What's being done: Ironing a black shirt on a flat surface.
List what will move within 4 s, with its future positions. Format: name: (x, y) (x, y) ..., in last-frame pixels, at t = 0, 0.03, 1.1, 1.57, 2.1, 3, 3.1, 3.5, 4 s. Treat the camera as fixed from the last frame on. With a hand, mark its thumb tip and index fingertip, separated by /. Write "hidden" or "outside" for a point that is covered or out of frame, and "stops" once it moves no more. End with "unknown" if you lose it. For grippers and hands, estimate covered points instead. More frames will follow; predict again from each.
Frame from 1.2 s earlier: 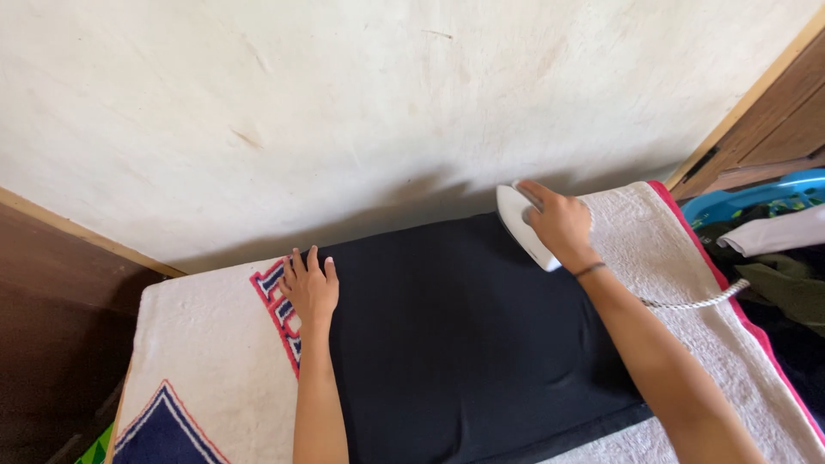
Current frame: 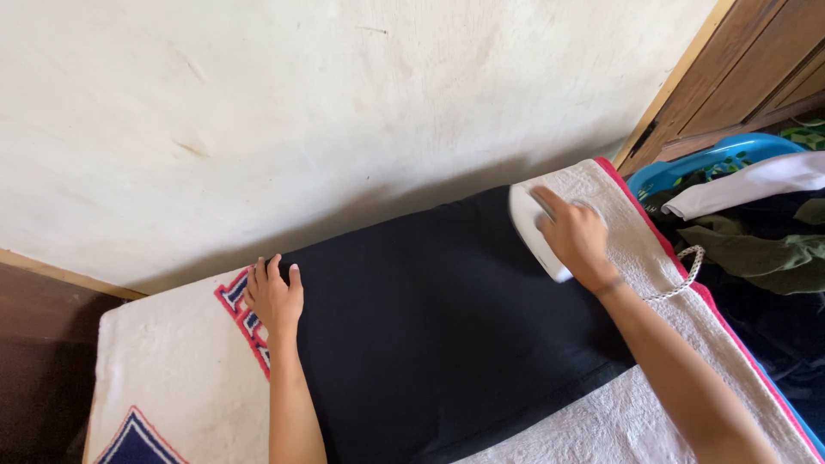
white clothes iron: (541, 232) (550, 243) (528, 298) (499, 202) (492, 302) (449, 316) (431, 368) (466, 338) (543, 328)
left hand: (295, 270)/(277, 259) (294, 270)/(277, 259) (281, 271)/(254, 282) (270, 275)/(262, 278) (276, 274)/(266, 281) (275, 272)/(266, 279) (280, 274)/(265, 280) (300, 312)/(271, 307) (296, 332)/(283, 336)
right hand: (541, 222)/(532, 191) (549, 233)/(540, 203) (532, 288)/(507, 261) (502, 181)/(494, 169) (501, 288)/(487, 277) (452, 309)/(441, 298) (436, 362)/(423, 354) (480, 335)/(472, 319) (547, 320)/(547, 295)

